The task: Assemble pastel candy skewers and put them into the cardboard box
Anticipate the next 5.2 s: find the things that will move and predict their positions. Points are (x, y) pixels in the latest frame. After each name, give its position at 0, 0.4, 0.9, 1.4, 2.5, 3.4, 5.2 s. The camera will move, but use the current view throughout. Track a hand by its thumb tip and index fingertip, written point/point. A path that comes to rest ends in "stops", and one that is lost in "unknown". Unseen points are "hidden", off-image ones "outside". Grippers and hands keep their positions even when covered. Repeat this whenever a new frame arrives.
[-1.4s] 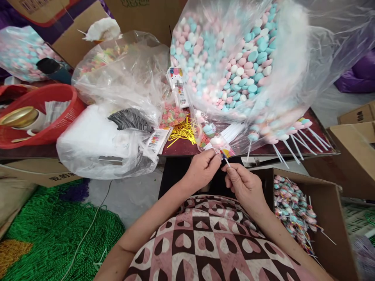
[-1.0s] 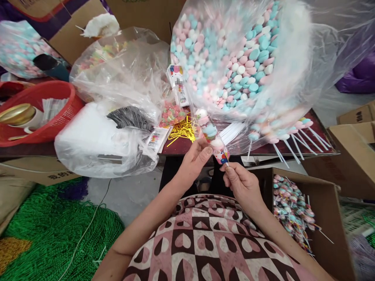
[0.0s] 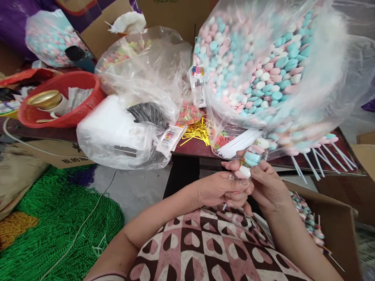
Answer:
wrapped pastel candy skewer: (251, 159) (244, 156) (193, 125) (174, 123) (180, 127) (194, 120) (207, 124)
gold twist tie: hidden hidden hidden (206, 126) (209, 125) (201, 132) (206, 141)
left hand: (257, 180)/(245, 195) (241, 172)/(235, 182) (193, 140)/(196, 149) (176, 134)/(181, 143) (183, 136)/(187, 145) (198, 132)/(197, 139) (207, 136)/(206, 145)
right hand: (250, 165)/(234, 153) (231, 164)/(231, 151) (207, 133)/(203, 133) (207, 130)/(207, 133) (212, 121)/(212, 122) (204, 120)/(209, 122) (209, 142)/(206, 144)

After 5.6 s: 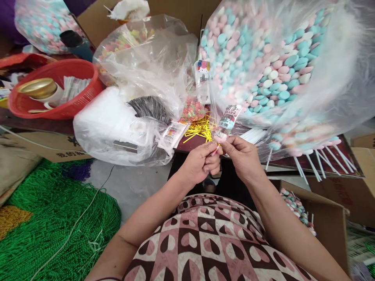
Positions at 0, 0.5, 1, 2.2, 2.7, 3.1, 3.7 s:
wrapped pastel candy skewer: (226, 125) (228, 127) (227, 125) (236, 127) (228, 126) (215, 160) (225, 175)
gold twist tie: (219, 145) (223, 146) (221, 144) (225, 150) (221, 145) (224, 145) (231, 144)
right hand: (219, 141)/(221, 146) (224, 143)/(224, 150) (223, 143)/(220, 147) (229, 146)/(228, 153) (223, 148)/(221, 151) (236, 151)/(230, 155) (236, 151)/(228, 154)

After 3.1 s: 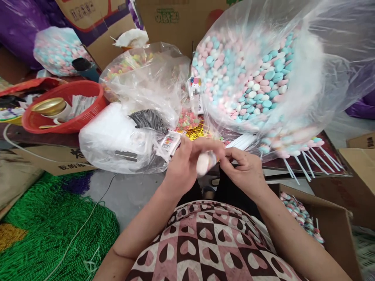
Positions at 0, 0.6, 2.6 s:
wrapped pastel candy skewer: (205, 163) (215, 177) hidden
left hand: (190, 136)/(216, 153) (211, 150)/(211, 177) (163, 136)/(165, 140)
right hand: (225, 155)/(220, 158) (224, 154)/(218, 158) (261, 192)/(254, 182)

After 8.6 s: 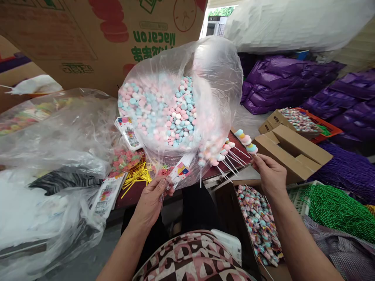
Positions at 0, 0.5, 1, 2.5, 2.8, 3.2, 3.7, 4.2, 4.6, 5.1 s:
clear printed candy wrapper: (177, 173) (175, 177) (172, 177) (173, 171) (174, 176) (177, 174) (172, 176) (169, 178) (172, 180) (175, 181)
pastel candy skewer: (247, 142) (214, 174) hidden (188, 154) (189, 157) (186, 161) (182, 161) (180, 161) (179, 166) (177, 176)
left hand: (167, 178)/(169, 179) (163, 185)/(166, 186) (159, 183)/(166, 184) (174, 152)/(177, 143) (175, 157)/(181, 145) (172, 159)/(178, 148) (170, 155)/(173, 146) (159, 151)/(162, 149) (160, 151)/(171, 152) (167, 158)/(174, 158)
right hand: (255, 156)/(253, 153) (228, 182)/(226, 181) unknown

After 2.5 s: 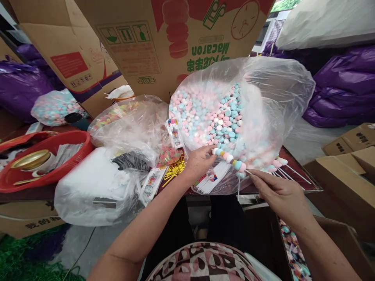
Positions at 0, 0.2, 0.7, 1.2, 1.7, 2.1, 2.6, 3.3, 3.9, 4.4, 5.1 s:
clear printed candy wrapper: (211, 173) (212, 178) (214, 177) (211, 178) (208, 179) (211, 181) (212, 183) (206, 185) (192, 176) (199, 180) (199, 181)
pastel candy skewer: (230, 159) (232, 163) (229, 166) (225, 165) (220, 165) (219, 170) (216, 179) (237, 161) (228, 192) (233, 196) (230, 202)
left hand: (215, 155)/(218, 147) (216, 160)/(222, 149) (212, 161)/(219, 151) (213, 157)/(215, 149) (203, 151)/(204, 150) (204, 152)/(212, 154) (208, 159)/(213, 161) (187, 157)/(194, 155) (177, 156)/(184, 158) (184, 155)/(192, 157) (188, 157)/(194, 159)
right hand: (253, 176)/(246, 171) (255, 179)/(248, 174) (247, 184)/(238, 177) (239, 183)/(232, 175) (235, 184)/(230, 176) (232, 190)/(228, 181) (226, 191)/(220, 186) (227, 182)/(224, 178) (243, 217)/(233, 216) (253, 221)/(242, 214) (250, 223)/(241, 218)

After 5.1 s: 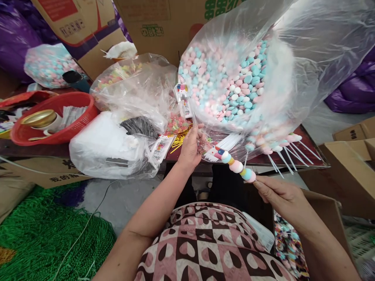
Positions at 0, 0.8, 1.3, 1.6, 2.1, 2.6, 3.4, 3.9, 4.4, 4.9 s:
clear printed candy wrapper: (207, 147) (213, 153) (214, 150) (216, 154) (218, 163) (221, 118) (202, 117) (196, 130) (197, 131) (194, 136)
pastel candy skewer: (237, 166) (230, 167) (230, 165) (230, 165) (228, 170) (236, 141) (217, 141) (209, 143) (207, 144) (201, 146)
left hand: (198, 122)/(204, 125) (211, 128)/(213, 131) (216, 124)/(218, 127) (227, 143)/(223, 145) (221, 172)/(225, 168) unknown
right hand: (255, 183)/(246, 180) (249, 180)/(242, 181) (243, 179)/(234, 182) (244, 179)/(235, 179) (242, 181)/(233, 183) (242, 161)/(232, 169) (227, 169)/(219, 164) (220, 169)/(212, 170) (221, 172)/(215, 178) (216, 171)/(211, 171)

